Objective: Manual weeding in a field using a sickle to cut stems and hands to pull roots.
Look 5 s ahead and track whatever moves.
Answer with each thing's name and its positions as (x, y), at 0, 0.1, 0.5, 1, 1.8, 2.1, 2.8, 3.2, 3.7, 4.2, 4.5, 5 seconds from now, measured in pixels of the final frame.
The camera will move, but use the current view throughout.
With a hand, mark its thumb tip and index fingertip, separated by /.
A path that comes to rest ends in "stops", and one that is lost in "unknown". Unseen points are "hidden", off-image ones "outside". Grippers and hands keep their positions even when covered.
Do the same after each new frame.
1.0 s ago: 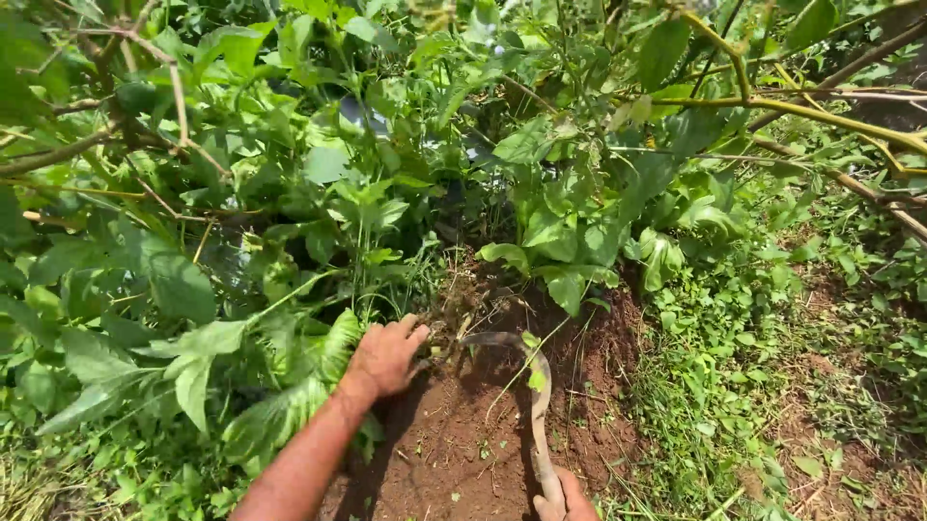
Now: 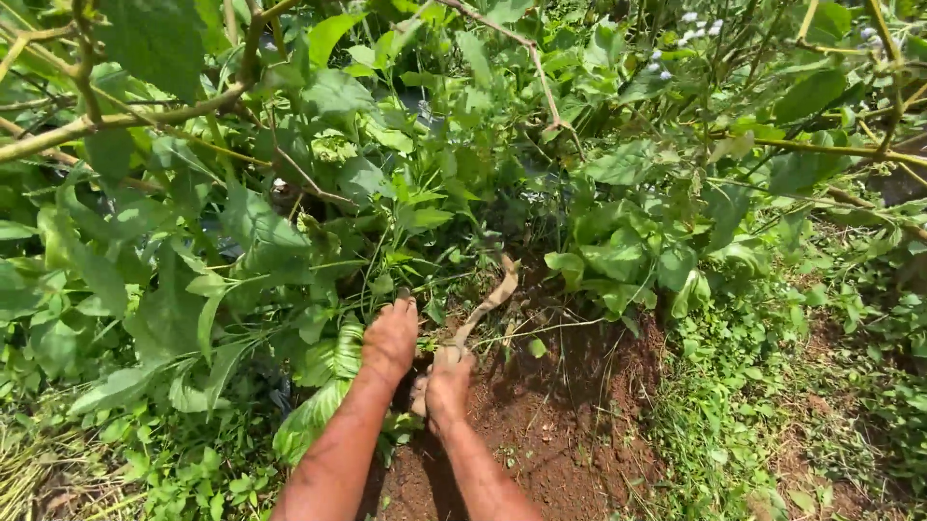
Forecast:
sickle with wooden handle: (482, 308) (484, 326) (480, 328) (466, 357) (493, 317) (480, 317) (486, 301) (482, 313) (479, 320) (484, 340) (478, 350) (456, 394)
left hand: (398, 335)/(407, 319) (390, 334)/(402, 325) (396, 332)/(411, 312) (395, 322)/(406, 310) (395, 349)/(400, 324) (391, 349)/(395, 328) (396, 354)/(400, 336) (398, 339)/(402, 340) (396, 344)/(403, 339) (377, 317)/(370, 327) (364, 340)/(409, 339) (352, 337)/(402, 331)
right hand: (443, 356)/(447, 352) (442, 366)/(442, 370) (450, 375)/(448, 381) (424, 405)/(423, 407) (461, 368)/(459, 374) (445, 349)/(441, 360) (461, 342)/(463, 345) (462, 368)/(463, 398) (459, 370)/(459, 389) (459, 406)/(461, 408) (450, 412)/(450, 413) (438, 459)/(444, 464)

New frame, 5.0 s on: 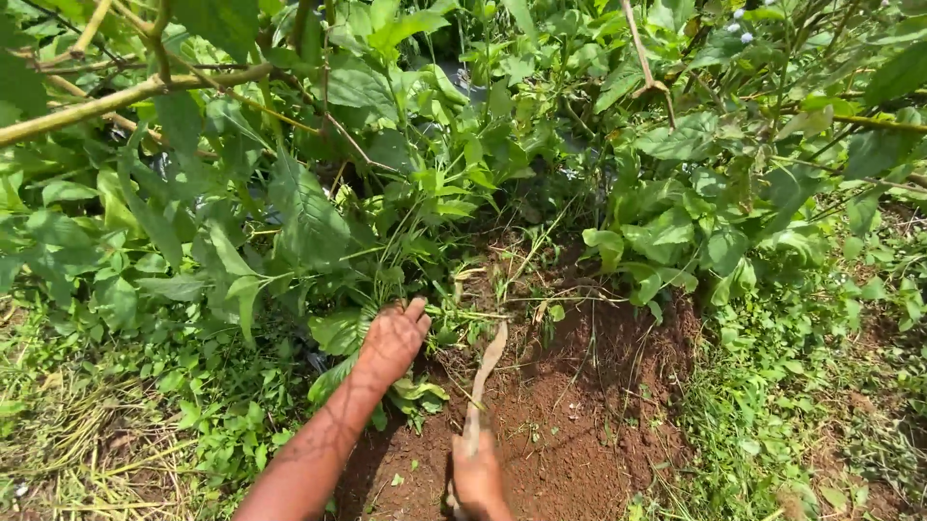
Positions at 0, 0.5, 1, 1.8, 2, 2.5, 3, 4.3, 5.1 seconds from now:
sickle with wooden handle: (484, 372) (469, 423) (604, 409) (619, 382) (614, 384) (519, 384) (492, 333) (513, 283) (475, 353)
clump of leafy green weeds: (391, 255) (391, 255) (391, 255) (391, 255) (479, 266) (372, 263) (361, 261) (361, 262) (371, 255)
left hand: (385, 310)/(432, 307) (386, 310)/(424, 305) (427, 328)/(457, 325) (492, 301)/(505, 305) (469, 320)/(466, 330) (368, 323)/(398, 295) (353, 303)/(398, 299) (355, 312)/(398, 299) (389, 319)/(405, 292)
right hand: (465, 432)/(470, 437) (445, 481)/(460, 445) (552, 444)/(549, 454) (578, 437)/(582, 441) (574, 436)/(582, 442) (489, 452)/(492, 455) (476, 385)/(479, 378) (485, 331)/(483, 337) (471, 395)/(472, 398)

